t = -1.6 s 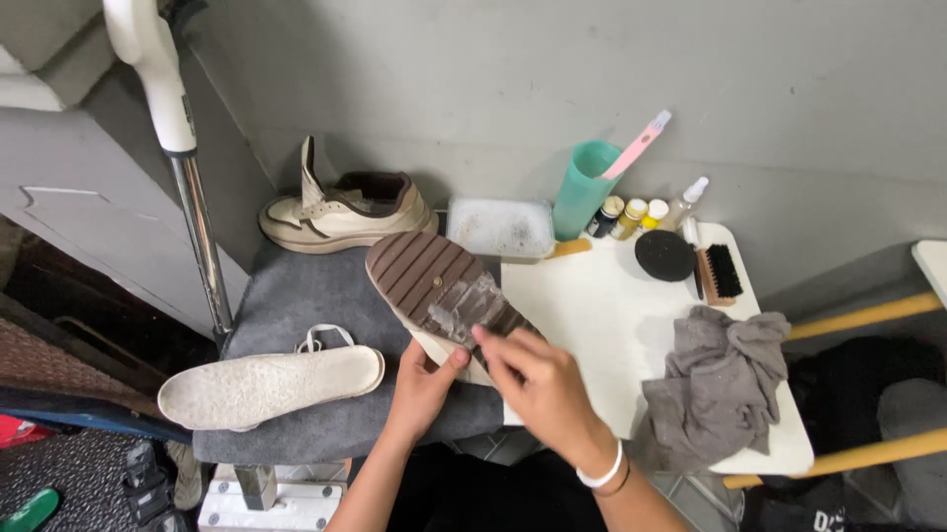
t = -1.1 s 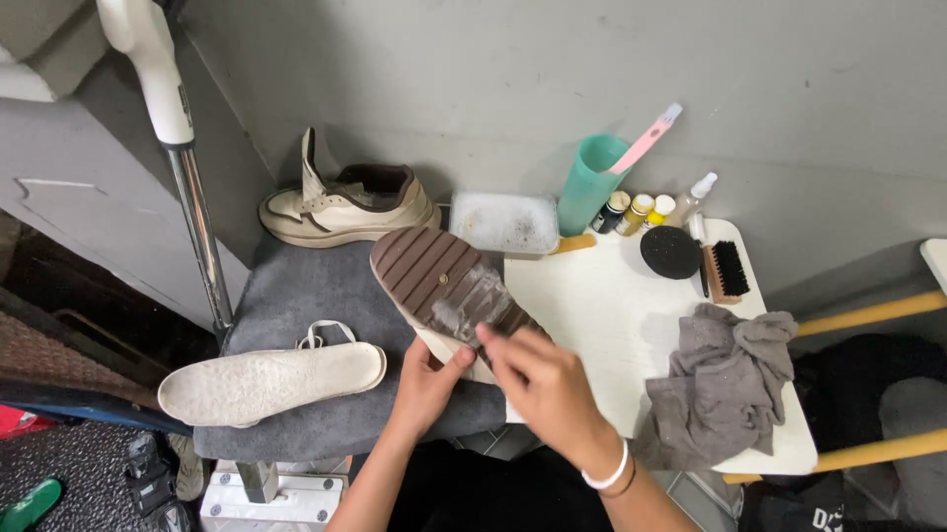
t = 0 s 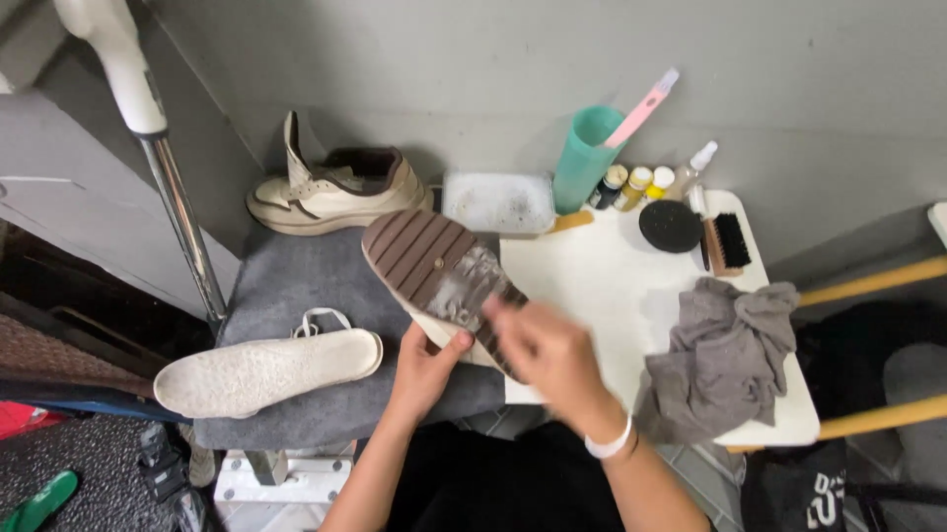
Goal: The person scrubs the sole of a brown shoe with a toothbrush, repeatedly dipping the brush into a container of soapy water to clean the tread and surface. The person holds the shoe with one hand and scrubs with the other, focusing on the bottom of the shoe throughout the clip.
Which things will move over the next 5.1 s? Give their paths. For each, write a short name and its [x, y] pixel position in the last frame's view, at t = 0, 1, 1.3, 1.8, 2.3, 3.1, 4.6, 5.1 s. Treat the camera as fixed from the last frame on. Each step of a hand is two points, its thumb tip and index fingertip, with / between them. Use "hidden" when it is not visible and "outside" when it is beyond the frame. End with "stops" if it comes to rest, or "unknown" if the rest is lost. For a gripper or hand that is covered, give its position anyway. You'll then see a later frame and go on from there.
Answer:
small white toothbrush: [487, 304] [474, 318] [472, 321] [488, 317] [505, 322] [497, 340] [490, 323] [490, 306]
right hand: [497, 324]/[497, 335] [487, 345]/[480, 343] [488, 340]/[475, 321] [493, 343]/[495, 355] [509, 350]/[501, 342] [505, 359]/[493, 356] [505, 343]/[491, 342] [504, 324]/[492, 327]

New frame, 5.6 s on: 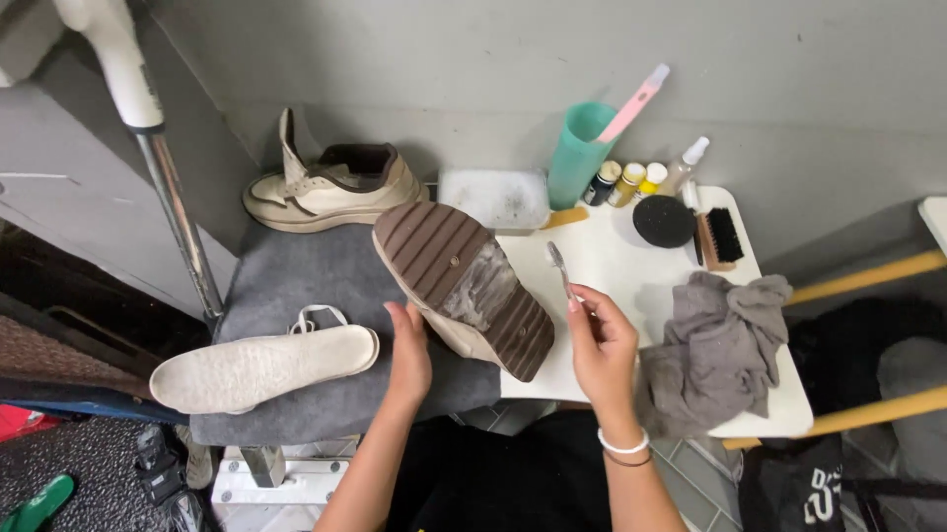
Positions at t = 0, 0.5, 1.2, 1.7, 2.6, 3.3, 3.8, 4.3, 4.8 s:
beige sneaker with brown sole: [460, 288] [475, 290] [500, 322] [510, 342] stops
small white toothbrush: [568, 287] [571, 314] [604, 320] [590, 289] [574, 293] [578, 282] [565, 299] [577, 293] [564, 308]
left hand: [385, 299]/[424, 266] [396, 243]/[448, 220] [527, 239]/[538, 245] [532, 254]/[524, 276] [532, 253]/[531, 266] [527, 253]/[528, 272] [527, 254]/[523, 271] stops
right hand: [576, 305]/[568, 285] [576, 345]/[568, 324] [614, 347]/[607, 319] [601, 307]/[591, 297] [579, 309]/[571, 302] [584, 295]/[576, 288] [572, 312]/[563, 307] [585, 307]/[575, 294] [570, 322]/[558, 320]

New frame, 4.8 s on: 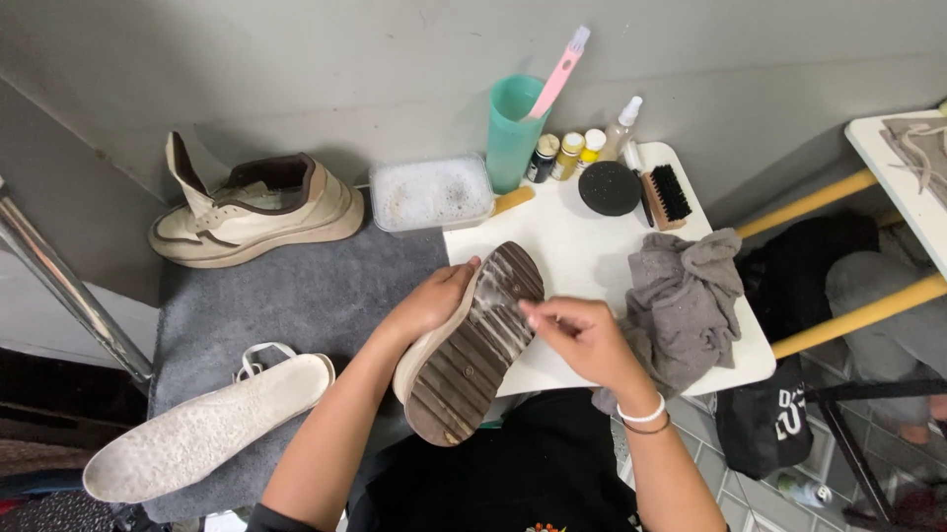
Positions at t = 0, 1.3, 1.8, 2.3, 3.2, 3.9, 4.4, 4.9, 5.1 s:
small white toothbrush: [522, 304] [537, 297] [540, 312] [538, 325] [546, 329] [538, 367] [555, 346] [552, 355] [550, 365]
right hand: [531, 318]/[518, 318] [549, 313]/[537, 302] [549, 325]/[538, 321] [544, 336]/[535, 335] [550, 342]/[541, 343] [549, 386]/[540, 376] [562, 365]/[552, 358] [560, 377]/[550, 370] [555, 384]/[546, 382]

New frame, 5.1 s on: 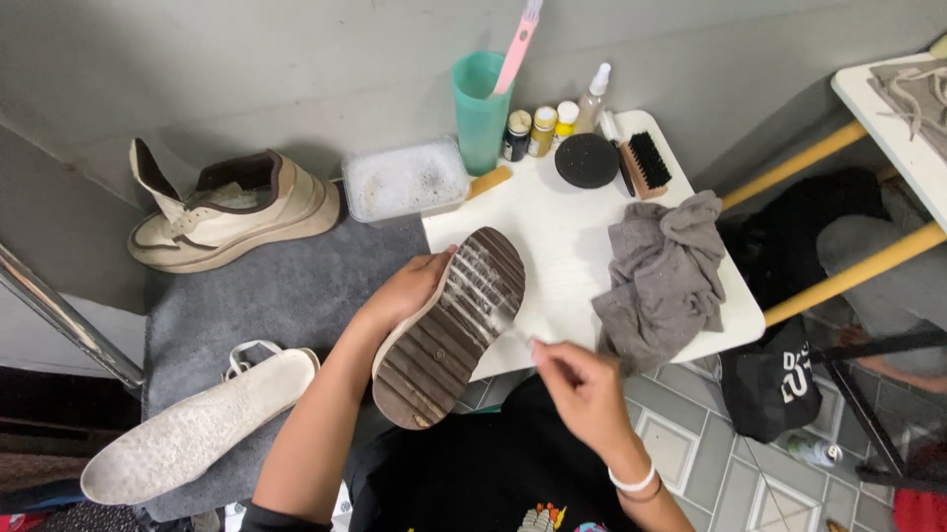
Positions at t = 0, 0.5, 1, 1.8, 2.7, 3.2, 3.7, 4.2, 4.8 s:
small white toothbrush: [528, 341] [527, 332] [525, 315] [517, 300] [494, 275] [494, 287] [495, 297] [498, 300] [496, 289]
right hand: [534, 359]/[526, 358] [531, 350]/[525, 356] [531, 331]/[525, 338] [524, 315]/[516, 313] [506, 294]/[496, 296] [502, 300]/[492, 302] [505, 307]/[495, 310] [507, 315]/[497, 317] [505, 303]/[497, 303]

